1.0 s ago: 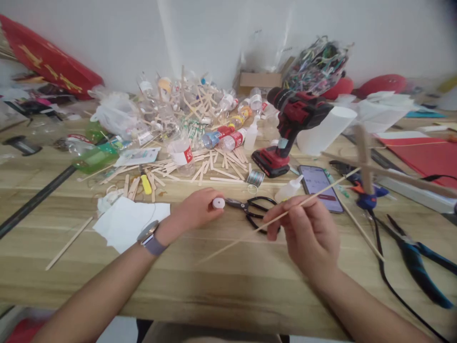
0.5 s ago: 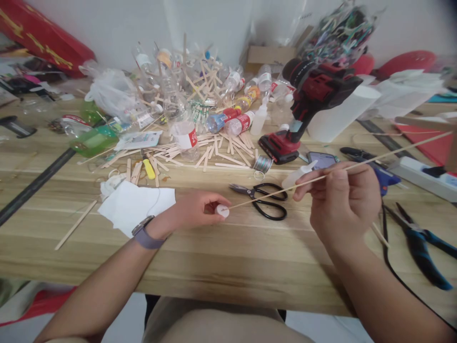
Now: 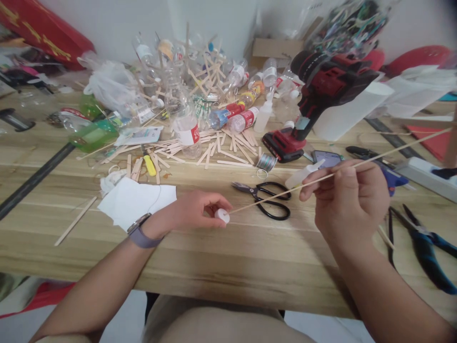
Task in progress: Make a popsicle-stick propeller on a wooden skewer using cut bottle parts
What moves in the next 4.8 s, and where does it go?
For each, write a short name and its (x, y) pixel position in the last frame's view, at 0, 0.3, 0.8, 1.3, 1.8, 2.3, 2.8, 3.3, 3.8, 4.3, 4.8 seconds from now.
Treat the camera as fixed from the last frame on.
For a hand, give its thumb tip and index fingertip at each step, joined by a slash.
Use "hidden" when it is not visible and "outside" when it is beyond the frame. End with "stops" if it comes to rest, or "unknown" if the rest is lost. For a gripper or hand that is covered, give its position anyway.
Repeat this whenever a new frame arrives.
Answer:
small white plastic bottle cap: (223, 216) (225, 219) (232, 208) (232, 207) (233, 214) (232, 208) (228, 217) (230, 217) (232, 212) (233, 217) (234, 218)
wooden skewer with crossed popsicle-stick propeller: (348, 168) (337, 170) (227, 208) (232, 201) (232, 210) (216, 215) (216, 225) (216, 226) (216, 222) (236, 215) (238, 216)
left hand: (227, 225)/(230, 213) (229, 228)/(230, 218) (241, 208)/(235, 202) (237, 207)/(237, 197) (240, 213)/(241, 205) (233, 204)/(226, 205) (236, 201)/(231, 218) (233, 198)/(223, 232) (234, 197)/(229, 225) (237, 204)/(227, 232) (238, 204)/(227, 234)
right hand: (340, 165)/(337, 176) (320, 171)/(318, 179) (256, 200)/(243, 197) (274, 181)/(275, 179) (264, 187)/(259, 177) (254, 217)/(242, 199) (245, 230)/(231, 212) (245, 223)/(233, 211) (245, 223)/(232, 208) (249, 241)/(236, 209) (252, 234)/(237, 210)

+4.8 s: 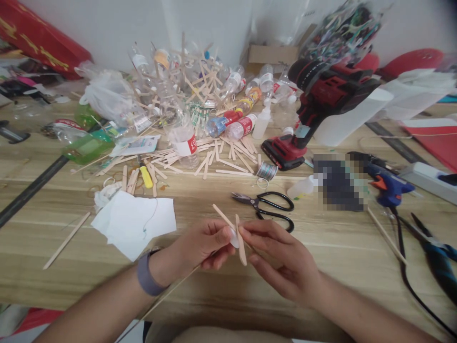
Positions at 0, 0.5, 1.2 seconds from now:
small white plastic bottle cap: (234, 239) (241, 252) (238, 248)
wooden skewer with crossed popsicle-stick propeller: (239, 236) (244, 245) (243, 244)
left hand: (238, 226)/(227, 255) (242, 240)/(238, 247) (240, 231)/(233, 236)
right hand: (254, 256)/(238, 232) (255, 250)/(243, 243) (246, 246)/(238, 239)

